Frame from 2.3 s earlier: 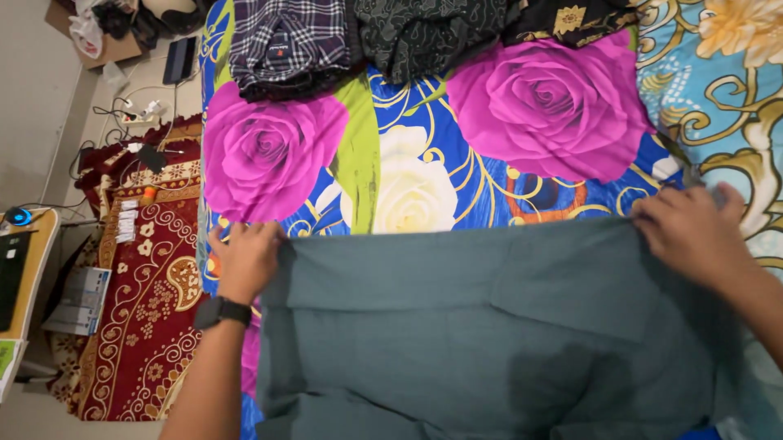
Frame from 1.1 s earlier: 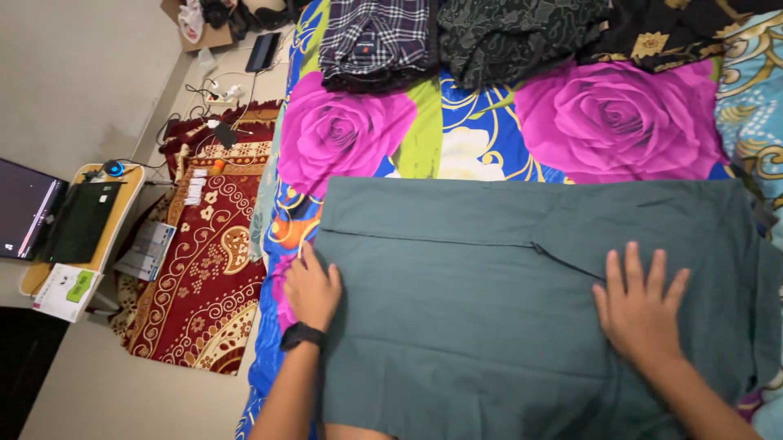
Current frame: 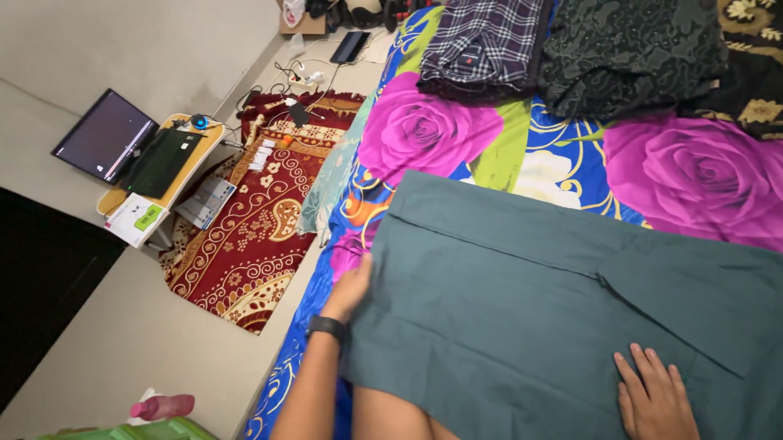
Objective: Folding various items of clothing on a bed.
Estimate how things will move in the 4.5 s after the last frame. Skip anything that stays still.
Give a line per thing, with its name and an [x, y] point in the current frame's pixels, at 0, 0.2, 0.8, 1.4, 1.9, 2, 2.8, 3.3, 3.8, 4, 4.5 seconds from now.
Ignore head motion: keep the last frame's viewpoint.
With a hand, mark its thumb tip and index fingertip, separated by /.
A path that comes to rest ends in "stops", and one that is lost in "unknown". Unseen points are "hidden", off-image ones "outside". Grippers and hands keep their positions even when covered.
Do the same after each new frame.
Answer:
left hand: [370, 265]/[370, 279] [355, 276]/[371, 285] [351, 284]/[345, 269] [364, 260]/[359, 256] [359, 276]/[356, 279] [360, 279]/[356, 282] [375, 284]/[381, 266] [377, 278]/[378, 270] [354, 277]/[351, 258] [349, 271]/[344, 254] [367, 266]/[368, 234]

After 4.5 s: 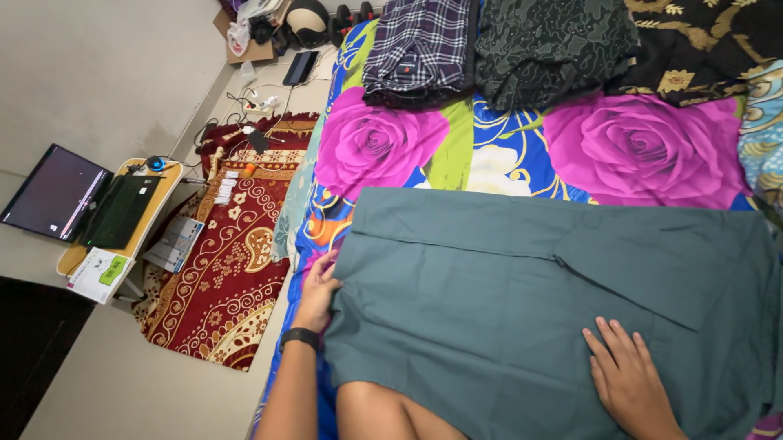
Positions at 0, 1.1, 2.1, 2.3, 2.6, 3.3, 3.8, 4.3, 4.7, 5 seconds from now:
gray-green short-sleeved shirt: [544, 315] [582, 346] [582, 346] [582, 346] [582, 346] [582, 346] [582, 346] [582, 346] [582, 346] [589, 342]
left hand: [341, 285]/[338, 253] [423, 278]/[413, 244] [452, 290]/[439, 258] [408, 276]/[390, 250] [388, 275]/[368, 249] [492, 373]/[497, 302] [399, 366]/[378, 288] [442, 357]/[442, 294] [390, 347]/[376, 279] [457, 319]/[466, 281]
right hand: [592, 362]/[587, 331] [657, 330]/[680, 309] [592, 356]/[606, 312] [599, 356]/[616, 312] [644, 346]/[682, 321] [617, 399]/[631, 330] [673, 425]/[691, 338] [591, 392]/[602, 326] [687, 378]/[706, 340] outside

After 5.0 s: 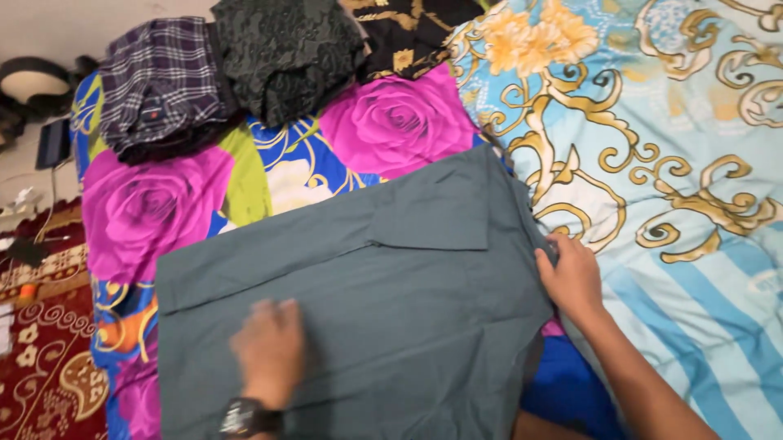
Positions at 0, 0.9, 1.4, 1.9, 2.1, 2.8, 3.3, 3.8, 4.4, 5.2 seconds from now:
gray-green short-sleeved shirt: [361, 312] [371, 268] [365, 300] [365, 300] [365, 300] [349, 312] [369, 287] [363, 285] [363, 278] [350, 239]
left hand: [299, 340]/[289, 300] [519, 185]/[511, 180] [483, 270]/[484, 252] [285, 391]/[267, 327] [238, 428]/[210, 370] outside [172, 380]/[164, 366] [147, 383]/[147, 376] [155, 304]/[142, 288] [162, 237]/[145, 231]
right hand: [538, 252]/[549, 238] [534, 261]/[554, 254] [497, 273]/[511, 239] [465, 327]/[446, 269] [484, 334]/[466, 280] [487, 409]/[487, 405] [490, 241]/[486, 243] [479, 249]/[484, 241] [486, 186]/[495, 172] [447, 130]/[454, 123]

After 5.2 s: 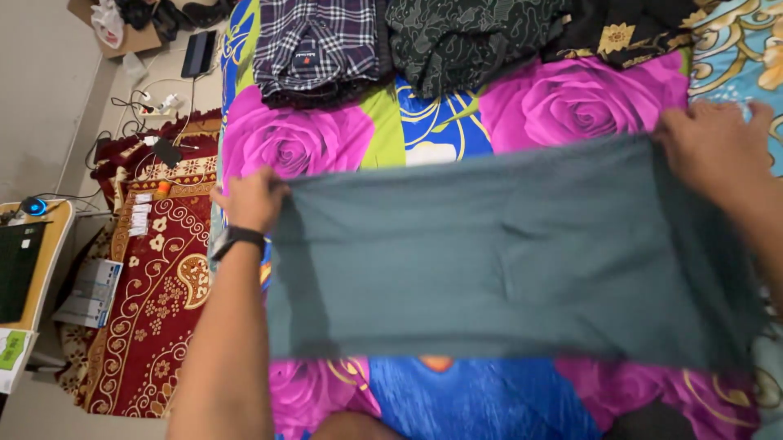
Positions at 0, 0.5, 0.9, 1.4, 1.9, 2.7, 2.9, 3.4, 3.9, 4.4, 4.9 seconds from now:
gray-green short-sleeved shirt: [495, 259] [489, 247] [512, 302] [525, 355] [507, 356] stops
left hand: [290, 191]/[277, 180] [390, 284]/[393, 263] [378, 412]/[373, 393] [314, 394]/[298, 399] [543, 387]/[537, 344] [537, 394]/[530, 347] [536, 394]/[530, 347] [538, 405]/[524, 352] [358, 428]/[356, 361] [396, 386]/[399, 346] [314, 429]/[299, 336]
right hand: [666, 146]/[679, 138] [590, 242]/[609, 221] [692, 409]/[692, 389] [611, 409]/[623, 375] [605, 375]/[626, 328] [592, 350]/[620, 304] [655, 353]/[667, 323] [653, 309]/[689, 278] [534, 385]/[527, 344] [533, 388]/[526, 346] [541, 385]/[535, 341]

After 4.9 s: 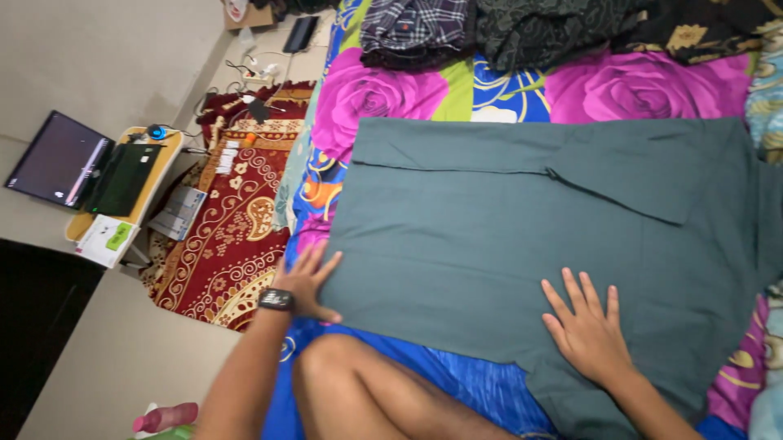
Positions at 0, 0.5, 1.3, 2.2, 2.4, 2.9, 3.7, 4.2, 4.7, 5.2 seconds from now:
gray-green short-sleeved shirt: [536, 242] [532, 246] [533, 203] [523, 201] [525, 215] [534, 222] stops
left hand: [343, 325]/[344, 251] [351, 332]/[361, 300] [342, 208]/[333, 199] [324, 232]/[319, 235] [318, 243]/[311, 245] [475, 272]/[473, 246] [460, 274]/[467, 238] [459, 262]/[453, 227] [370, 230]/[355, 205] [429, 256]/[424, 221]
right hand: [546, 321]/[547, 283] [622, 436]/[626, 416] [674, 200]/[686, 169] [721, 306]/[729, 304] [744, 337]/[754, 336] [549, 303]/[551, 271] [509, 295]/[516, 253] [505, 297]/[511, 255] stops

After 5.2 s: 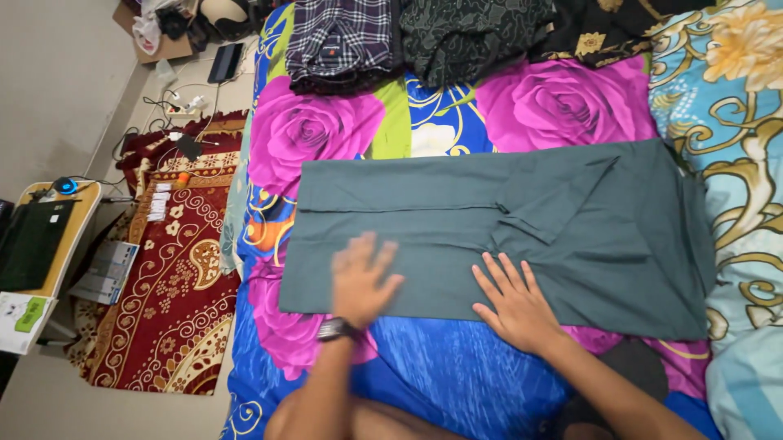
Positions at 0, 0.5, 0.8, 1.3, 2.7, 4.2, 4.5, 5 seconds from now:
left hand: [397, 279]/[388, 244] [439, 285]/[431, 248] [431, 279]/[416, 238] [523, 255]/[523, 233] [621, 309]/[636, 280] [548, 238]/[543, 224] [578, 270]/[566, 231] [593, 249]/[599, 218]
right hand: [476, 308]/[476, 267] [476, 306]/[470, 268] [581, 310]/[576, 273] [631, 322]/[630, 299] [720, 292]/[703, 267] [591, 238]/[597, 210] [575, 259]/[581, 220] [603, 256]/[612, 224]

